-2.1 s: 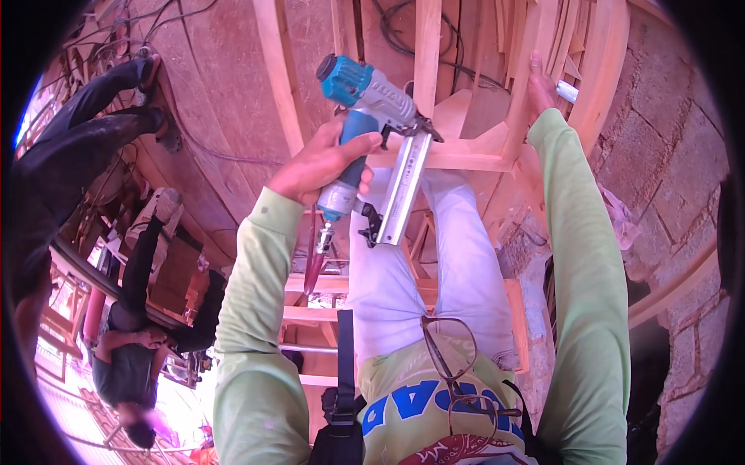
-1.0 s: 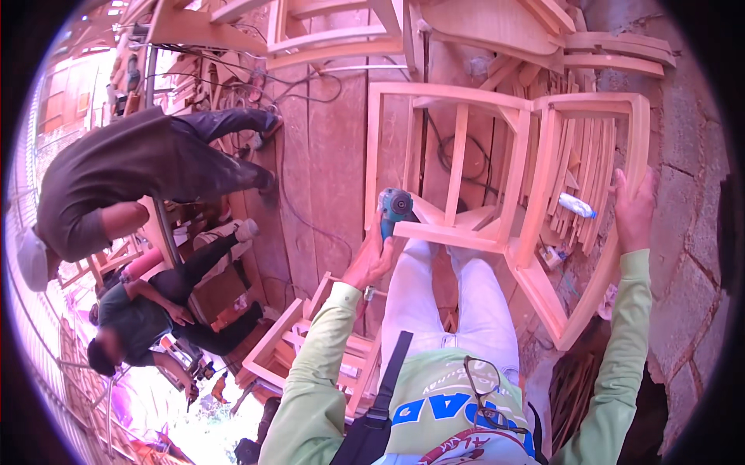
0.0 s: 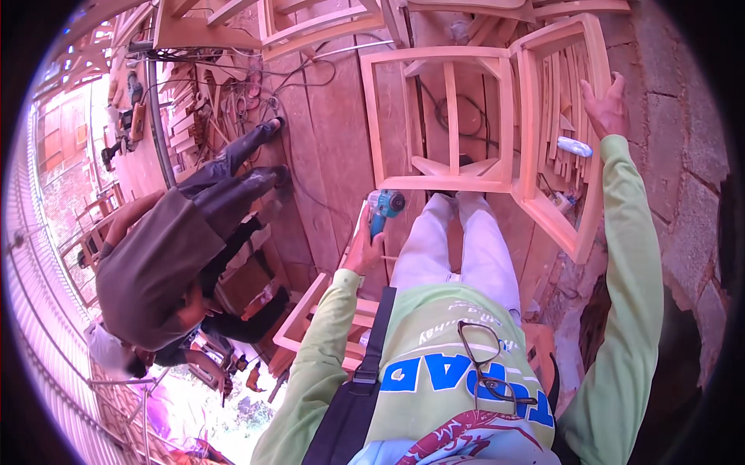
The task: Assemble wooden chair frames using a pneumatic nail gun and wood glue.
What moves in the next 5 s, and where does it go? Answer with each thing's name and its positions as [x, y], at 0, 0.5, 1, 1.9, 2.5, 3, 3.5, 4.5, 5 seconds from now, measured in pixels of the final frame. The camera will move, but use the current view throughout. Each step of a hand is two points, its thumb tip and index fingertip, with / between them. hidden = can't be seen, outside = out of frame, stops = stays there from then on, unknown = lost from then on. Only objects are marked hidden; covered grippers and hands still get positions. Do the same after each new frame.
teal pneumatic nail gun: [378, 215] [382, 212] [405, 125] outside outside outside stops
wooden chair frame: [489, 128] [484, 124] [492, 118] [509, 108] [507, 104] [496, 108] [492, 125] [463, 195] [506, 171]
left hand: [381, 234]/[365, 202] [387, 231]/[372, 199] [400, 159]/[404, 118] [449, 13]/outside [444, 10]/outside [432, 61]/[424, 56] [488, 163]/[479, 142] outside [444, 246]/[434, 237]
right hand: [584, 76]/[610, 71] [578, 78]/[600, 75] [580, 85]/[601, 84] [590, 106]/[611, 97] [592, 107]/[610, 97] [580, 97]/[603, 89] [583, 76]/[592, 61] [614, 210]/[566, 181] [645, 157]/[625, 119]

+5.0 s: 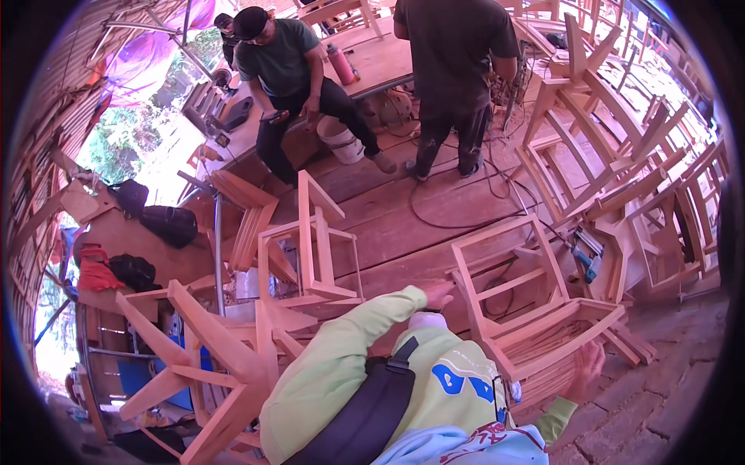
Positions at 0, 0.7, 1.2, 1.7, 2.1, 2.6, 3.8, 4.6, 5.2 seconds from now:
wooden chair frame: [530, 308] [530, 304] [529, 306] [531, 301] [525, 301] [533, 298] [528, 286] [515, 278] [512, 266]
left hand: [452, 298]/[451, 291] [475, 255]/[470, 253] [487, 295]/[485, 289] [459, 290]/[458, 285] [403, 302]/[399, 302] [419, 271]/[414, 270] [439, 271]/[434, 270] [442, 314]/[438, 314] [458, 329]/[457, 333]
right hand: [598, 349]/[599, 339] [571, 337]/[574, 333] [565, 348]/[580, 355] [526, 359]/[537, 358] [529, 365]/[542, 371] [553, 355]/[568, 360] [612, 307]/[616, 304] [596, 239]/[607, 238] [567, 199]/[576, 203]

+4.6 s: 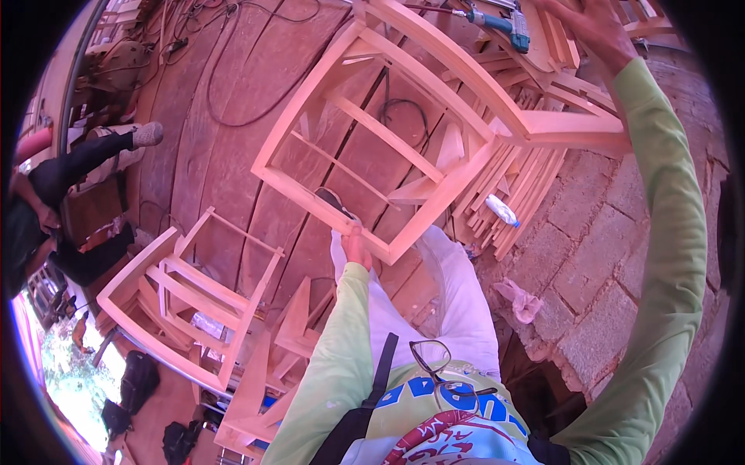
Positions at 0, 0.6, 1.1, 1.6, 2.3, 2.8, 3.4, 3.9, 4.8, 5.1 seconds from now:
wooden chair frame: [413, 128] [393, 113] [385, 114] [387, 116] [401, 52] stops
white glue bottle with blue cap: [502, 210] [502, 210] [502, 210] [502, 210] [502, 210] [502, 210] [502, 210] [502, 217] [610, 308] [554, 394]
small wooden corner block: hidden hidden hidden hidden [514, 183] [514, 183] [514, 191] [499, 243] [657, 359] [656, 400]
left hand: [357, 224]/[353, 220] [390, 221]/[393, 220] [414, 210]/[416, 209] [383, 208]/[389, 211] [402, 214]/[405, 221] [400, 221]/[396, 220] [428, 217]/[424, 218] [491, 215]/[503, 206] [589, 336]/[595, 263] [551, 396]/[546, 315]
right hand: [547, 4]/outside outside unknown

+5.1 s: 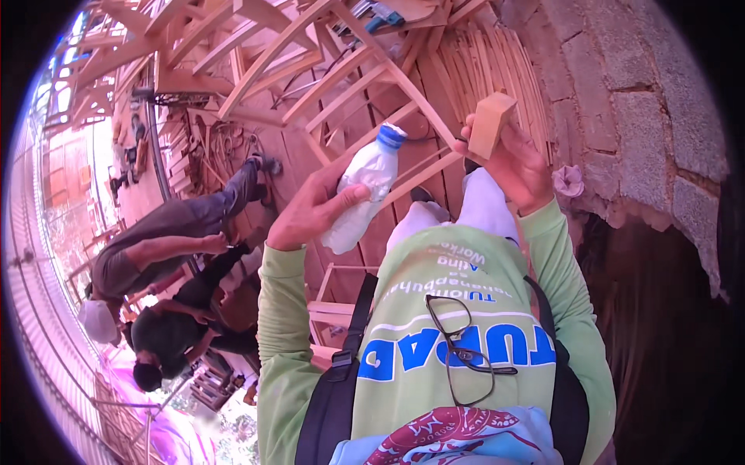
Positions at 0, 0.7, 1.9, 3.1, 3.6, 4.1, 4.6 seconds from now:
white glue bottle with blue cap: [363, 188] [349, 223] [401, 218] [379, 215] [394, 211] [395, 196] [377, 222]
small wooden corner block: [490, 124] [425, 209] [474, 231] [513, 220] [499, 235] [468, 206] [487, 206]
left hand: [369, 191]/[375, 165] [336, 242]/[334, 205] [371, 221]/[365, 198] [370, 237]/[373, 188] [373, 228]/[382, 187] [369, 206]/[367, 192] [372, 238]/[371, 204]
right hand: [514, 129]/[484, 104] [453, 197]/[440, 156] [474, 214]/[466, 177] [492, 211]/[492, 164] [484, 215]/[488, 174] [467, 184]/[476, 155] [488, 188]/[487, 148]

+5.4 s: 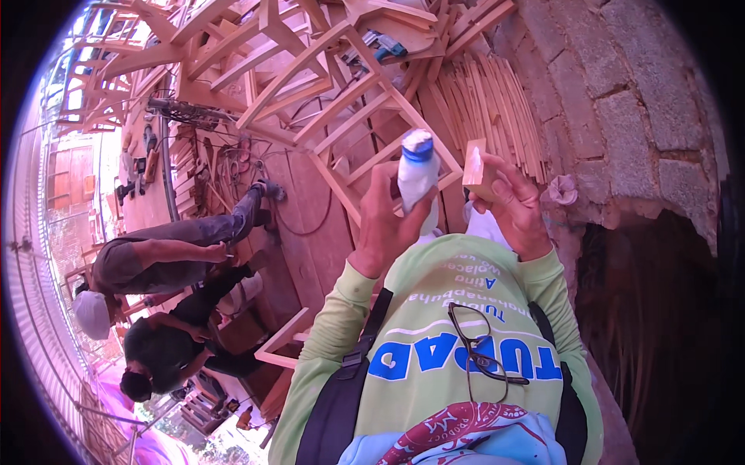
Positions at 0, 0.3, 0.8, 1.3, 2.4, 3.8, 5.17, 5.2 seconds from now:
white glue bottle with blue cap: [418, 177] [416, 195] [391, 206] [386, 207] [449, 114] [463, 97] [468, 84] [469, 82]
small wooden corner block: [477, 166] [496, 169] [501, 179] [487, 177] [486, 127] [490, 111] [497, 94] [497, 93]
left hand: [429, 195]/[410, 166] [420, 209]/[415, 173] [384, 218]/[384, 179] [372, 226]/[380, 179] [431, 125]/[424, 100] [440, 106]/[435, 86] [446, 98]/[439, 75] [447, 98]/[440, 75]
right hand: [498, 182]/[487, 151] [516, 184]/[507, 136] [505, 199]/[495, 153] [498, 200]/[487, 156] [505, 146]/[486, 110] [508, 129]/[488, 96] [511, 102]/[487, 86] [511, 100]/[487, 85]

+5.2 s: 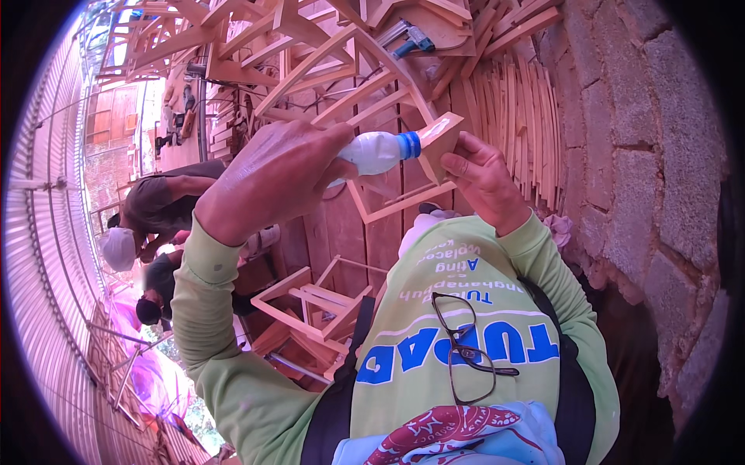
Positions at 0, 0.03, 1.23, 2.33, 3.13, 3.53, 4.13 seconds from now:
white glue bottle with blue cap: [372, 153] [374, 151] [381, 168] [385, 152] [386, 150] [372, 156] [324, 157]
small wooden corner block: [439, 144] [440, 144] [440, 139] [433, 141] [438, 139] [440, 138] [408, 140]
left hand: [341, 173]/[341, 149] [342, 172]/[343, 148] [352, 185]/[347, 167] [350, 170]/[354, 147] [353, 172]/[347, 152] [340, 180]/[333, 156] [305, 177]/[304, 152]
right hand: [448, 157]/[435, 133] [449, 156]/[435, 132] [453, 139]/[435, 123] [448, 141]/[428, 128] [454, 135]/[433, 124] [463, 135]/[431, 121] [415, 155]/[410, 126]

